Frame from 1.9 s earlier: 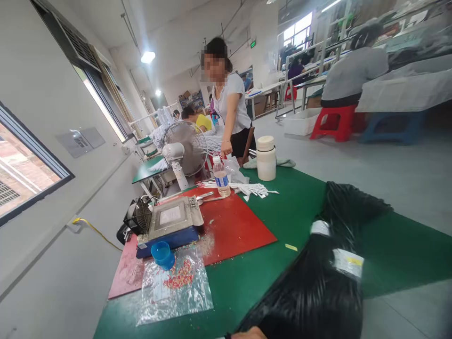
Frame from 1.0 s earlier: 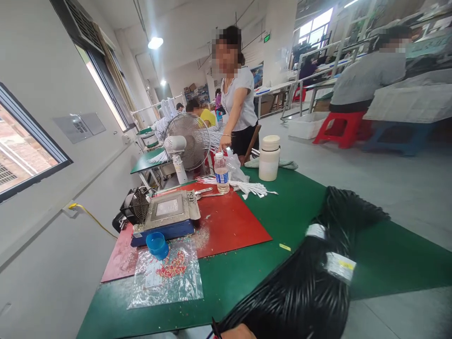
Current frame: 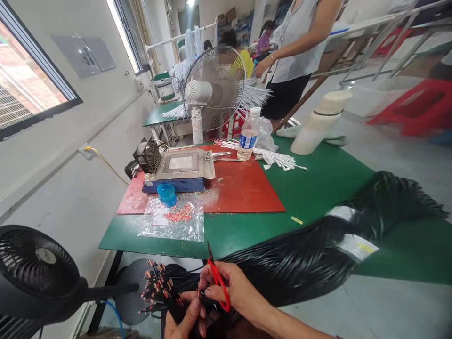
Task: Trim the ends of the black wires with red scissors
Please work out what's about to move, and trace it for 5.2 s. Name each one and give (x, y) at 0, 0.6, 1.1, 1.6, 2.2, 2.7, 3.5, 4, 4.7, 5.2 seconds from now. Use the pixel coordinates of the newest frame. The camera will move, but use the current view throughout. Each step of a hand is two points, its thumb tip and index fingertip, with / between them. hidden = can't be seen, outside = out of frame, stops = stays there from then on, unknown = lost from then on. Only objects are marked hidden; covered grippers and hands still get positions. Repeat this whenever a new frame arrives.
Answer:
red scissors: (218, 281) (213, 282) (210, 279) (210, 282) (206, 284) (207, 276) (213, 290) (210, 283) (210, 254) (200, 253)
bundle of black wires: (169, 294) (168, 296) (165, 297) (164, 297) (165, 295) (164, 296) (155, 288) (161, 273) (166, 253) (164, 266)
left hand: (198, 297)/(203, 310) (198, 295)/(200, 302) (195, 296)/(196, 298) (194, 296)/(193, 293) (195, 293)/(199, 302) (193, 294)/(196, 307) (180, 276)/(181, 277) (184, 268)/(186, 272) (187, 252)/(189, 248) (190, 266)/(193, 265)
right hand: (204, 292)/(203, 284) (201, 292)/(200, 285) (200, 292)/(200, 284) (199, 290)/(199, 285) (201, 284)/(198, 284) (196, 290)/(194, 277) (206, 311)/(216, 291) (200, 285)/(218, 284) (197, 255)/(214, 259) (185, 252)/(197, 264)

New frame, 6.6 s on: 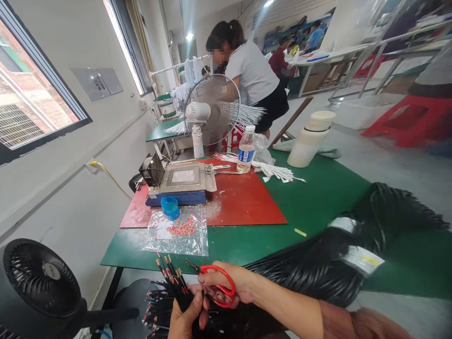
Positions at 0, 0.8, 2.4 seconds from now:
left hand: (200, 291)/(205, 305) (203, 296)/(205, 298) (202, 291)/(203, 287)

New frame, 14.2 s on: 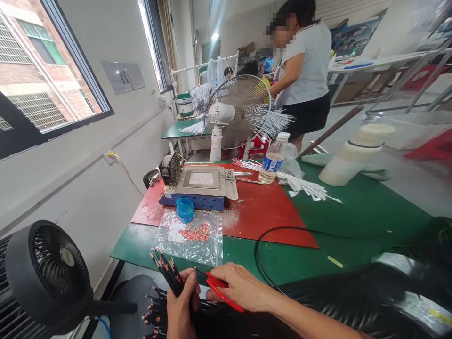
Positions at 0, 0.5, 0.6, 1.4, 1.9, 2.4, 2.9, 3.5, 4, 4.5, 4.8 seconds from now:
red scissors: (220, 290) (219, 279) (219, 274) (219, 287) (221, 290) (222, 293) (225, 293) (225, 292) (225, 294) (226, 291) (226, 291)
bundle of black wires: (172, 280) (172, 270) (173, 270) (176, 287) (177, 288) (178, 288) (181, 289) stops
left hand: (193, 271)/(194, 276) (192, 266)/(194, 266) (193, 267)/(194, 264) (201, 286)/(206, 298) (202, 289)/(208, 304) (201, 287)/(208, 306) (203, 289)/(211, 308) (208, 292)/(213, 308) (204, 287)/(208, 291) (205, 289)/(208, 289) (207, 290)/(211, 297)
right hand: (206, 293)/(227, 293) (203, 281)/(226, 286) (202, 272)/(221, 282) (202, 279)/(212, 300) (206, 278)/(214, 306) (207, 281)/(212, 309) (207, 277)/(213, 307) (206, 275)/(216, 306) (204, 288)/(219, 307) (209, 281)/(217, 303) (213, 282)/(216, 305)

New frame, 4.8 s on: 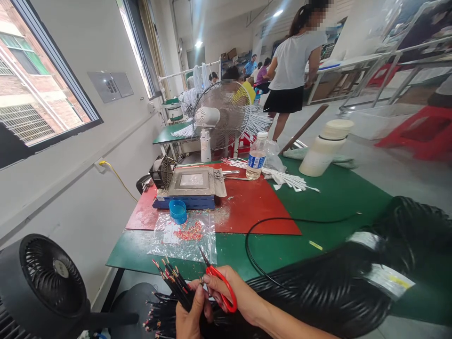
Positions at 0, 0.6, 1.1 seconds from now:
red scissors: (218, 282) (211, 310) (217, 299)
bundle of black wires: (178, 287) (171, 293) (169, 299)
left hand: (201, 285)/(206, 292) (195, 284)/(199, 289) (196, 287)/(195, 281)
right hand: (205, 275)/(210, 298) (208, 307)/(203, 303) (202, 292)/(205, 296)

